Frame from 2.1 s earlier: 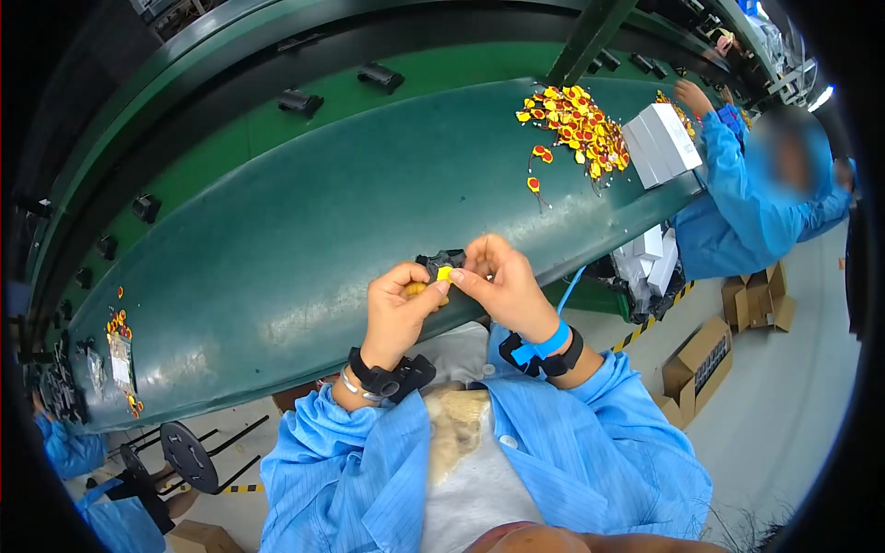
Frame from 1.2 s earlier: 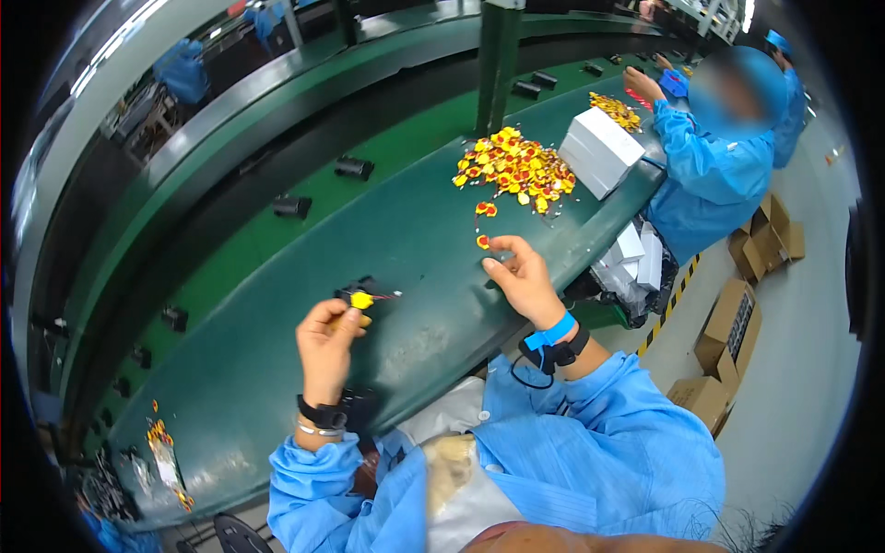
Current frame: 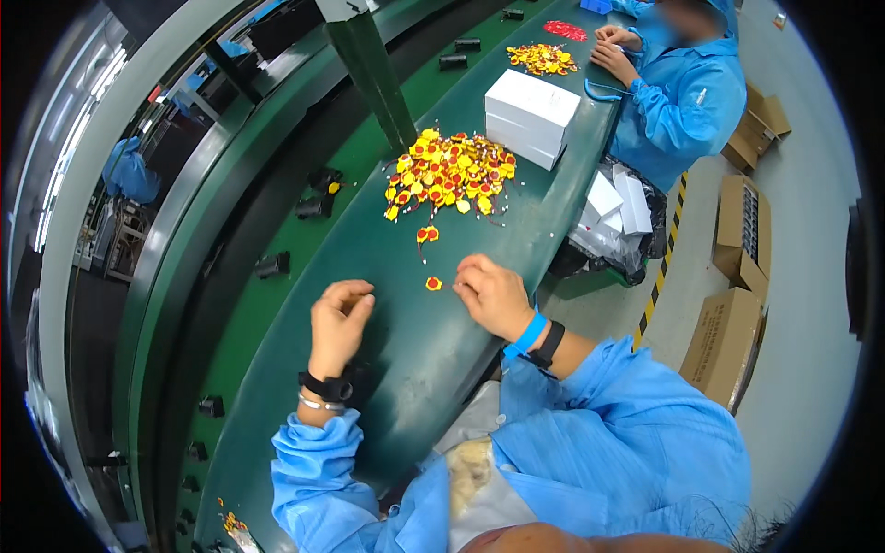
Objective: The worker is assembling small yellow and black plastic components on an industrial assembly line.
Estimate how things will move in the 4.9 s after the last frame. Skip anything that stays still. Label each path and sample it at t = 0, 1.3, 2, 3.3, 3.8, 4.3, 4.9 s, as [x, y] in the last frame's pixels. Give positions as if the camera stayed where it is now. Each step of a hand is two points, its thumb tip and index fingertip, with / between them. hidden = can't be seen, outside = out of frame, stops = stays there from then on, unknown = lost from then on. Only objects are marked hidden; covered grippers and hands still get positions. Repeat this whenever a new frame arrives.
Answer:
black plastic housing: [210, 406] [210, 406] [210, 406] [210, 406] [210, 406] [264, 307] [397, 359]
yellow wired coin cell: [433, 283] [412, 382] [427, 358] [401, 337] [422, 303] [422, 315] [428, 309]
red adhesive backing: [433, 283] hidden [390, 468] hidden hidden hidden hidden
left hand: [367, 299]/[367, 289] [415, 395]/[415, 387] [394, 467]/[392, 467] [408, 510]/[387, 504] [287, 465]/[286, 459] [238, 301]/[246, 314] [390, 380]/[395, 383]
right hand: [460, 286]/[464, 283] [429, 371]/[433, 377] [441, 355]/[444, 369] [410, 338]/[411, 343] [435, 306]/[439, 309] [436, 316]/[439, 318] [442, 309]/[444, 318]

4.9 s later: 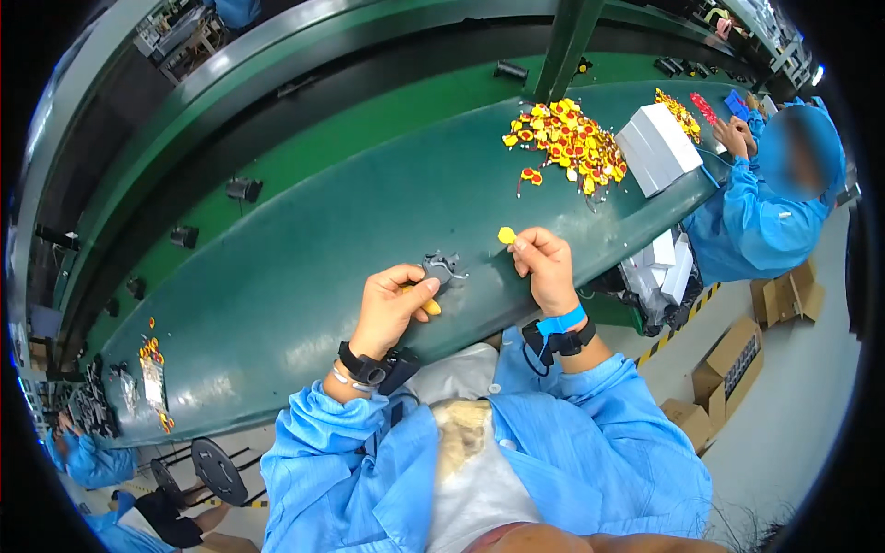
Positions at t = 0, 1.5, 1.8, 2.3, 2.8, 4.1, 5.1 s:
black plastic housing: [441, 265] [429, 294] [422, 294] [413, 248] [386, 104] [463, 87] [463, 87]
yellow wired coin cell: [506, 235] [445, 301] [444, 307] [419, 252] [396, 102] hidden hidden
yellow wired coin cell: hidden hidden hidden hidden [525, 174] [458, 279] [465, 281]
left hand: [432, 279]/[433, 285] [443, 311]/[440, 309] [445, 314]/[442, 313] [413, 259]/[414, 257] [387, 113]/[378, 93] [451, 283]/[455, 285] [327, 426]/[328, 426]
right hand: [516, 243]/[512, 252] [459, 306]/[463, 309] [447, 296]/[451, 292] [471, 244]/[477, 230] [529, 185]/[536, 177] [477, 292]/[467, 276] [487, 281]/[475, 271]

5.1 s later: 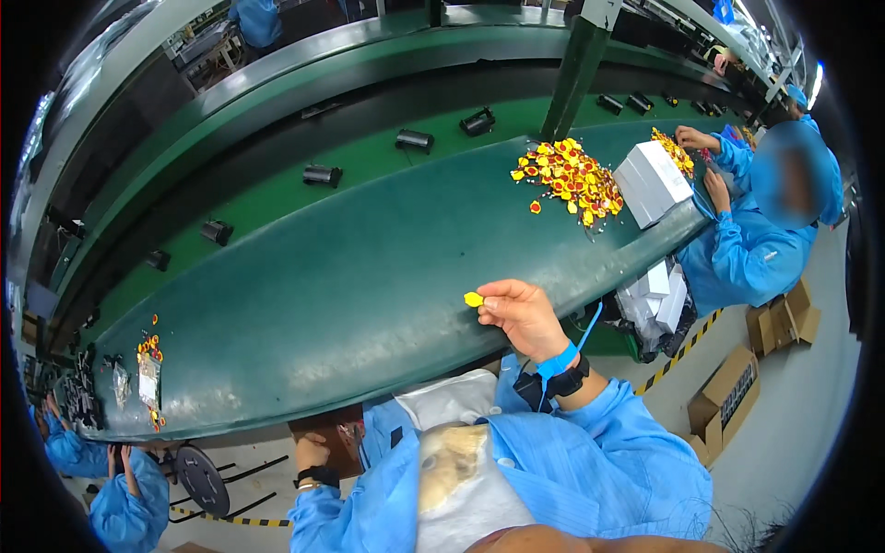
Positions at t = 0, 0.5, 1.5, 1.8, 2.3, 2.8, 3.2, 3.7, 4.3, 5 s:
black plastic housing: [216, 231] [216, 231] [216, 231] [216, 231] [216, 231] [216, 231] [313, 175] [476, 210] [429, 273] [408, 265]
yellow wired coin cell: [473, 299] [485, 291] [465, 277] [464, 274] [470, 264] [488, 265] [500, 254] [485, 262] [453, 288] [422, 277]
left hand: [323, 445]/[324, 445] [329, 418]/[327, 421] [352, 420]/[349, 417] [331, 434]/[325, 426] [318, 447]/[311, 451] [259, 203]/[259, 212] [282, 169]/[279, 182] [446, 252]/[448, 250] [443, 299]/[433, 299] [448, 301]/[437, 298]
right hand: [494, 299]/[483, 290] [513, 293]/[512, 293] [501, 271]/[503, 274] [500, 276]/[501, 277] [488, 276]/[491, 279] [483, 284]/[486, 285] [483, 280]/[487, 282] [490, 278]/[491, 282] [479, 298]/[481, 301] [462, 287]/[466, 294]

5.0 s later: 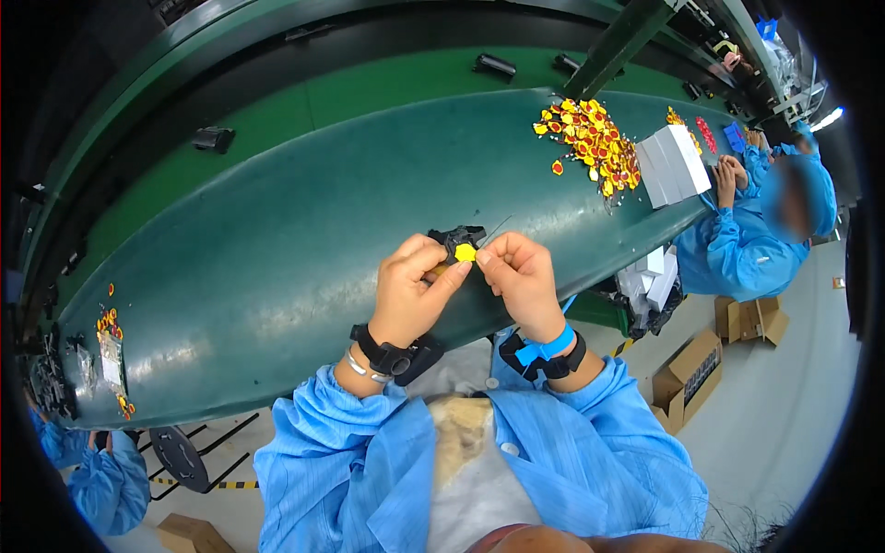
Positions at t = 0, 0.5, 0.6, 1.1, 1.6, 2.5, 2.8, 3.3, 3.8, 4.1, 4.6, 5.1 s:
black plastic housing: [456, 241] [457, 247] [457, 243] [456, 204] [379, 65] [469, 57] stops
yellow wired coin cell: [465, 253] [467, 261] [470, 262] [469, 209] [393, 68] [490, 62] stops
yellow wired coin cell: [557, 167] [557, 167] [557, 167] [557, 167] [546, 175] [492, 268] [483, 280] [492, 326] [472, 275] [497, 246] [498, 239] [491, 235]
red adhesive backing: [557, 167] [557, 167] [557, 167] [557, 167] [546, 175] hidden hidden [462, 309] hidden hidden hidden hidden
left hand: [464, 269]/[450, 264] [463, 275]/[452, 270] [464, 277]/[454, 272] [434, 227]/[430, 219] [378, 99]/[370, 70] [487, 269]/[488, 258] [474, 287]/[471, 282] [454, 310]/[449, 312] [309, 410]/[305, 413] [320, 409]/[303, 403] [320, 415]/[296, 399] [301, 421]/[281, 406]
right hand: [481, 254]/[486, 262] [469, 257]/[472, 245] [467, 262]/[470, 254] [513, 211]/[517, 181] [560, 178]/[558, 172] [508, 263]/[498, 280] [492, 283]/[490, 287] [503, 318]/[504, 330] [482, 276]/[485, 285] [512, 250]/[510, 265] [508, 241]/[506, 255] [506, 237]/[502, 247]

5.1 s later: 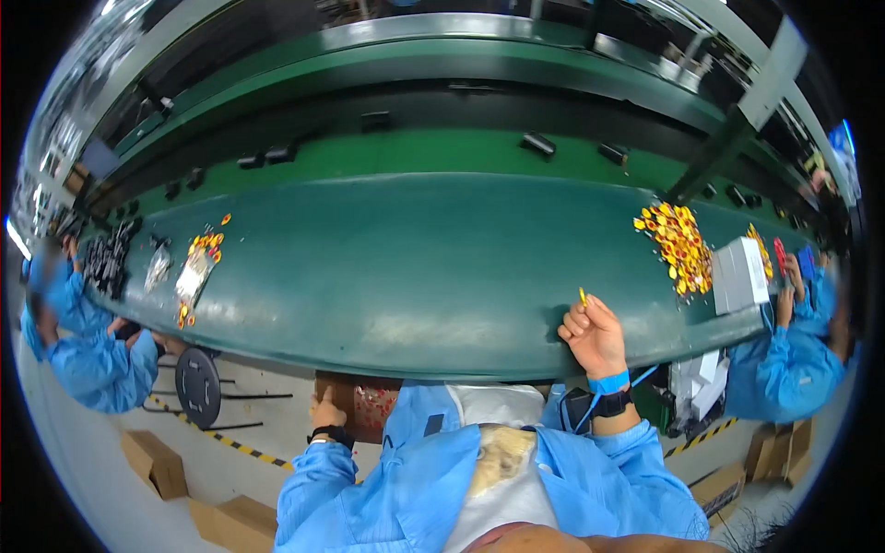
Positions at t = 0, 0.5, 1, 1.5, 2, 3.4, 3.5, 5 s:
black plastic housing: hidden hidden [353, 113] [353, 113] [351, 122] [552, 293] [551, 292] [547, 273]
yellow wired coin cell: [582, 296] [587, 296] [591, 302] [580, 300] [588, 278] [554, 304] [553, 303] [547, 285]
left hand: [339, 412]/[326, 392] [350, 402]/[344, 404] [319, 397]/[314, 394] [347, 162]/[348, 161] [332, 131]/[334, 134] [532, 328]/[524, 322] stops
right hand: [593, 300]/[588, 308] [582, 301]/[578, 309] [588, 308]/[584, 316] [579, 316]/[577, 324] [576, 317]/[575, 322] [551, 318]/[551, 329] [551, 317]/[551, 329] [537, 309]/[541, 303]

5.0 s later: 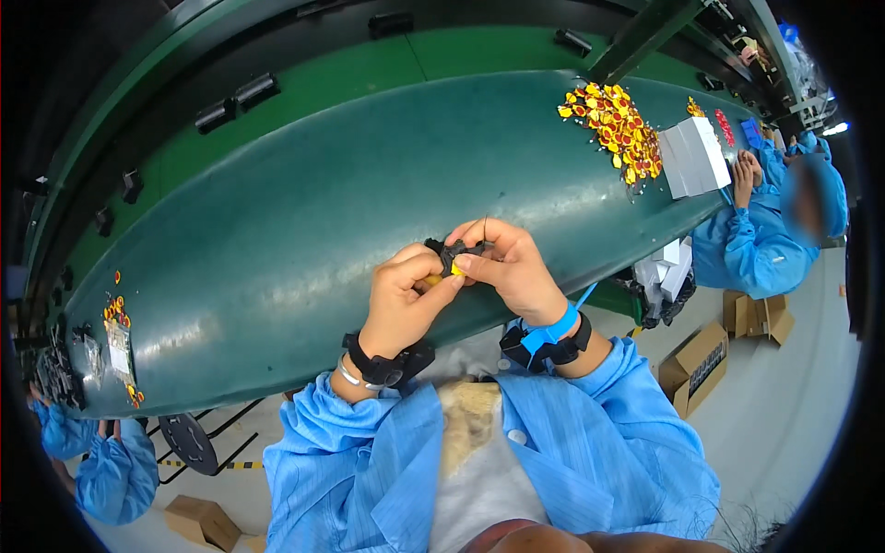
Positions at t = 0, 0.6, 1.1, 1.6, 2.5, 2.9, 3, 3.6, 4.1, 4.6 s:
black plastic housing: [451, 254] [372, 87] [364, 20] [426, 14] stops
yellow wired coin cell: [456, 268] [372, 96] [371, 34] [437, 28] stops
yellow wired coin cell: hidden hidden hidden [567, 121] [495, 238] [493, 272] [489, 271] [483, 259] [487, 274] [504, 261]
small tangle of yellow wired coin cells: hidden hidden hidden [555, 138] [557, 181] stops
red adhesive backing: hidden hidden hidden hidden [492, 238] [491, 276] [490, 276] [485, 275] [481, 275] [346, 362]
left hand: [458, 279]/[448, 277] [354, 120]/[348, 121] [355, 69]/[353, 49] [418, 172]/[422, 161] [486, 249]/[489, 235] [483, 281]/[479, 273] [482, 279]/[478, 271] [477, 273]/[477, 270] [479, 280]/[479, 277] [340, 371]/[341, 372]
right hand: [461, 258]/[464, 248] [569, 172]/[571, 160] [578, 118]/[572, 110] [579, 116]/[578, 123] [536, 225]/[526, 232] [511, 262]/[503, 267] [512, 259]/[504, 261] [501, 258]/[494, 253] [500, 276]/[493, 287] [516, 261]/[516, 272]

